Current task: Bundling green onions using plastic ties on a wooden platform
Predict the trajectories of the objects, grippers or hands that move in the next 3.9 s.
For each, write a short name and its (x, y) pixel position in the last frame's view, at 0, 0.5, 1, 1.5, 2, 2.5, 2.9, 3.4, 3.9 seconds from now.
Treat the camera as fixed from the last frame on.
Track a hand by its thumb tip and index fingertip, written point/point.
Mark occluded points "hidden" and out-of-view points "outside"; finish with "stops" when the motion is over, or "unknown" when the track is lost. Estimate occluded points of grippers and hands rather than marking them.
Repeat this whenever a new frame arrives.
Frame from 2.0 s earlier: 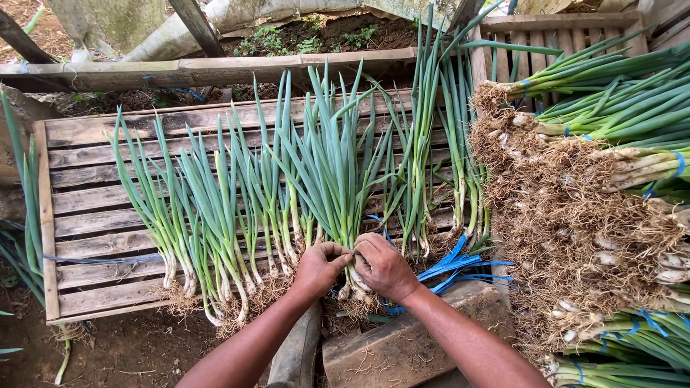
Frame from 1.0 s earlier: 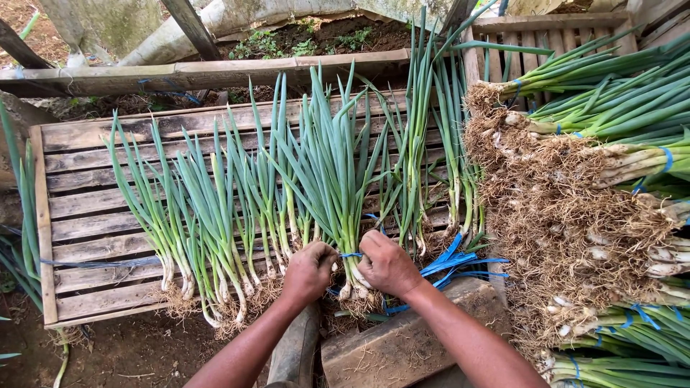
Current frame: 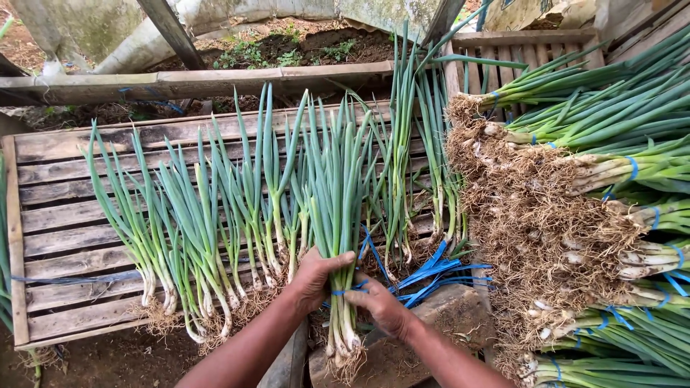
tied green onion bundle: (337, 232) (293, 211) (351, 235) (347, 247) (336, 215) (366, 234) (362, 238) (346, 249) (335, 252)
left hand: (352, 257)/(340, 247) (284, 233)/(313, 209) (319, 274)/(361, 265) (325, 297)/(351, 291) (358, 264)/(339, 231) (374, 297)/(344, 231) (376, 296)/(364, 258) (343, 312)/(313, 260) (322, 322)/(301, 265)
right hand: (344, 294)/(331, 280) (351, 313)/(348, 322) (367, 227)/(354, 232) (441, 205)/(438, 217) (373, 262)/(367, 240) (362, 270)/(358, 245) (368, 278)/(352, 264) (434, 208)/(419, 207) (438, 202)/(436, 207)

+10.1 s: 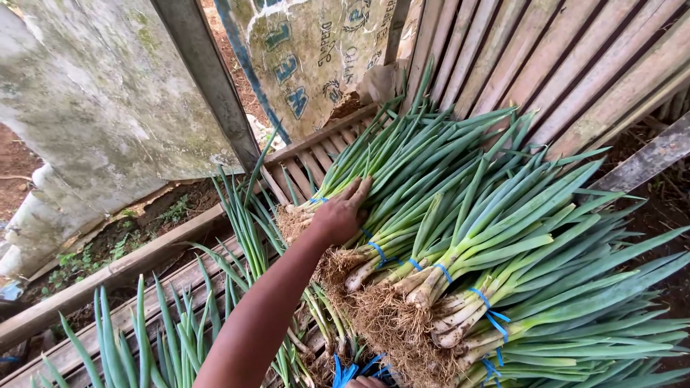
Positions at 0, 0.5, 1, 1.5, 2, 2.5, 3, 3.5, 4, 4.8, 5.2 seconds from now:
tied green onion bundle: (361, 164) (319, 199) stops
tied green onion bundle: (480, 237) (480, 237) (472, 232) (472, 157) (391, 182) (383, 198) (353, 227) stops
left hand: (367, 218)/(369, 181) (464, 275)/(436, 220) (418, 260)/(430, 257) (394, 198)/(424, 162) (338, 224)/(359, 197) (359, 221)/(350, 192) outside outside outside outside outside

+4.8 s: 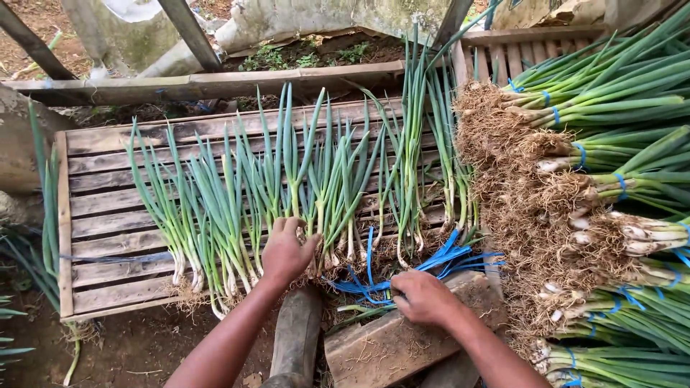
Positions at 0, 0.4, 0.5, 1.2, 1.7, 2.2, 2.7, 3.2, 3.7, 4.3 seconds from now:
handful of loose green onions: (340, 194) (340, 194) (340, 194) (352, 182) (373, 199) (477, 169) (403, 157) (410, 160) (375, 171) (345, 170)
blue plastic tie: (370, 264) (371, 254) (374, 255) (386, 265) stops
left hand: (322, 235)/(307, 227) (323, 232)/(320, 236) (318, 226)/(314, 229) (325, 228)/(318, 225) (371, 217)/(364, 221) (442, 204)/(439, 199) (385, 161)/(391, 171) (393, 172)/(402, 176) (361, 167)/(367, 174) (346, 164)/(338, 170)
right hand: (396, 299)/(400, 301) (369, 267)/(370, 262) (361, 255)/(364, 245) (355, 240)/(366, 214) (365, 253)/(360, 230) (400, 248)/(398, 241) (425, 256)/(424, 233) (435, 237)/(431, 233) (427, 238)/(421, 245) (407, 261)/(410, 272)

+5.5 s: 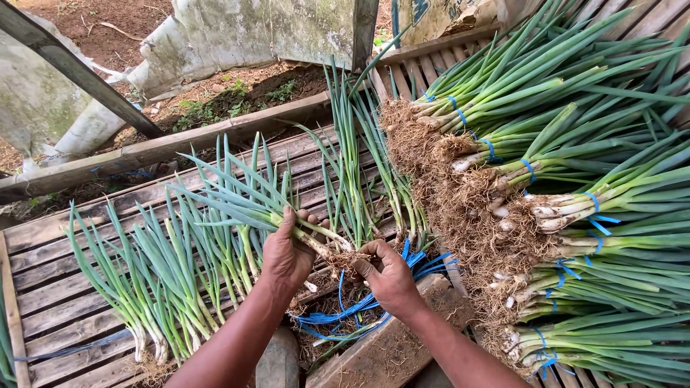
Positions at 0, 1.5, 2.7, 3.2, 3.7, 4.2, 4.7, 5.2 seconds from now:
handful of loose green onions: (275, 218) (295, 215) (313, 231) (323, 237) (319, 243) (324, 241) (317, 238) (327, 234)
left hand: (287, 209)/(292, 210) (321, 230)/(312, 223) (327, 263)/(325, 250) (328, 266)/(330, 260) (337, 272)/(341, 272) (346, 290)/(342, 268) (347, 293)/(325, 272) (343, 295)/(343, 268)
right hand: (352, 262)/(356, 259) (338, 280)/(343, 270) (347, 285)/(356, 279) (353, 281)/(352, 278) (345, 288)/(350, 291) (336, 272)/(346, 269) (332, 270)/(327, 265) (328, 264)/(329, 267)

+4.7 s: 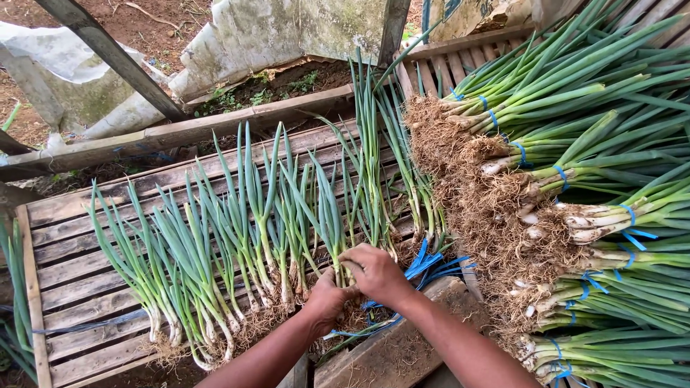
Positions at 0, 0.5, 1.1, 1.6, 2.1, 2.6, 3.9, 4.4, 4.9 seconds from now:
handful of loose green onions: (332, 232) (342, 229) (324, 234) (334, 240) (328, 238) (336, 242) (335, 246) (338, 246) (343, 242)
left hand: (360, 289)/(337, 266) (355, 290)/(356, 264) (348, 267)/(346, 260) (351, 277)/(352, 268) (333, 262)/(353, 264) (343, 262)/(350, 263) (346, 264)/(363, 261) (342, 269)/(358, 264) (348, 273)/(363, 272)
right hand: (346, 265)/(340, 259) (342, 258)/(343, 262) (393, 385)/(358, 371) (356, 290)/(357, 288) (352, 298)/(357, 286) (362, 285)/(363, 278) (372, 244)/(357, 236) (380, 251)/(366, 248) (361, 298)/(364, 284)

